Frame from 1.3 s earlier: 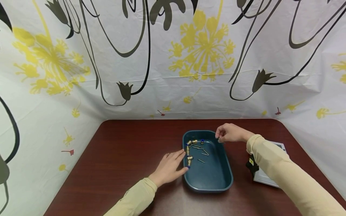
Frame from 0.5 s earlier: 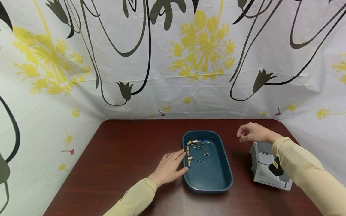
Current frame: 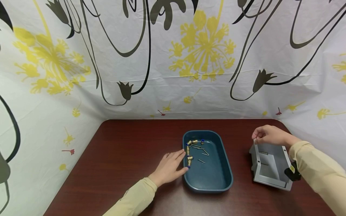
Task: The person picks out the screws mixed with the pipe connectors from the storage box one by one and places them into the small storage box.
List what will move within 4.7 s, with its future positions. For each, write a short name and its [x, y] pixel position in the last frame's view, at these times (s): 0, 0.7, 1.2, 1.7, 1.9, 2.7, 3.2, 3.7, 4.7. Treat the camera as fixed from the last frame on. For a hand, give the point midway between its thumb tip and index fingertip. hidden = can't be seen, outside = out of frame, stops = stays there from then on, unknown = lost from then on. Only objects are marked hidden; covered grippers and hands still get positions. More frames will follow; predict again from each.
long metal screw: [255, 141] [265, 144] [263, 153] stops
right hand: [258, 141] [268, 148] [267, 146] [244, 140] [231, 139] [202, 148] [201, 155] [201, 159] [201, 160]

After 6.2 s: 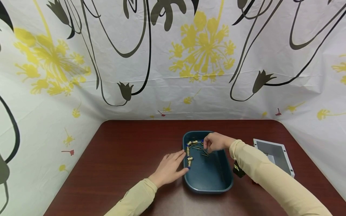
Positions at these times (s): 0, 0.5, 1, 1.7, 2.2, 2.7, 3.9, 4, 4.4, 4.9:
long metal screw: [207, 151] [214, 147] [222, 144] [241, 142] [255, 143] [264, 144] hidden hidden hidden [264, 163]
right hand: [210, 150] [217, 146] [225, 143] [245, 142] [258, 143] [267, 147] [232, 143] [227, 144] [212, 148] [203, 151]

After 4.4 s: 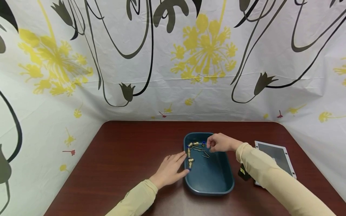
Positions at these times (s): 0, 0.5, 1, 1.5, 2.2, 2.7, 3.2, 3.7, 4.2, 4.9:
long metal screw: [205, 157] [205, 157] [205, 157] [205, 157] [205, 157] [202, 156] [202, 156] [201, 152] [200, 147] [208, 140]
right hand: [213, 150] [205, 152] [203, 154] [205, 154] [205, 155] [205, 156] [204, 156] [204, 152] [204, 147] [212, 140]

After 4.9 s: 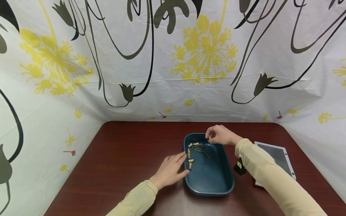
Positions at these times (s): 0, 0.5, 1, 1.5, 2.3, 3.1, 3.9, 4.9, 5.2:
long metal screw: [208, 141] [220, 137] [232, 137] [247, 139] [266, 146] [263, 161] stops
right hand: [212, 140] [223, 138] [236, 137] [251, 139] [268, 146] [259, 142] [214, 140] [205, 149] [206, 150]

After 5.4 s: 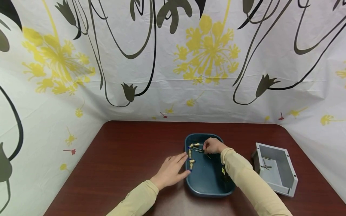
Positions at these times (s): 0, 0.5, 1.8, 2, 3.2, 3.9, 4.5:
long metal screw: [209, 156] [209, 156] [205, 155] [205, 154] [205, 151] [209, 147] [218, 144]
right hand: [208, 151] [209, 153] [208, 155] [207, 154] [209, 151] [214, 148] [223, 145]

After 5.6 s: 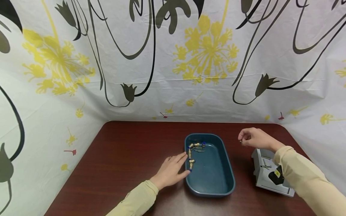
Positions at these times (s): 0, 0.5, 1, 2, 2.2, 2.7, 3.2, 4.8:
long metal screw: [240, 142] [254, 143] [264, 146] [264, 173] stops
right hand: [244, 142] [257, 143] [267, 146] [264, 145] [253, 142] [219, 139] [202, 144] [203, 151]

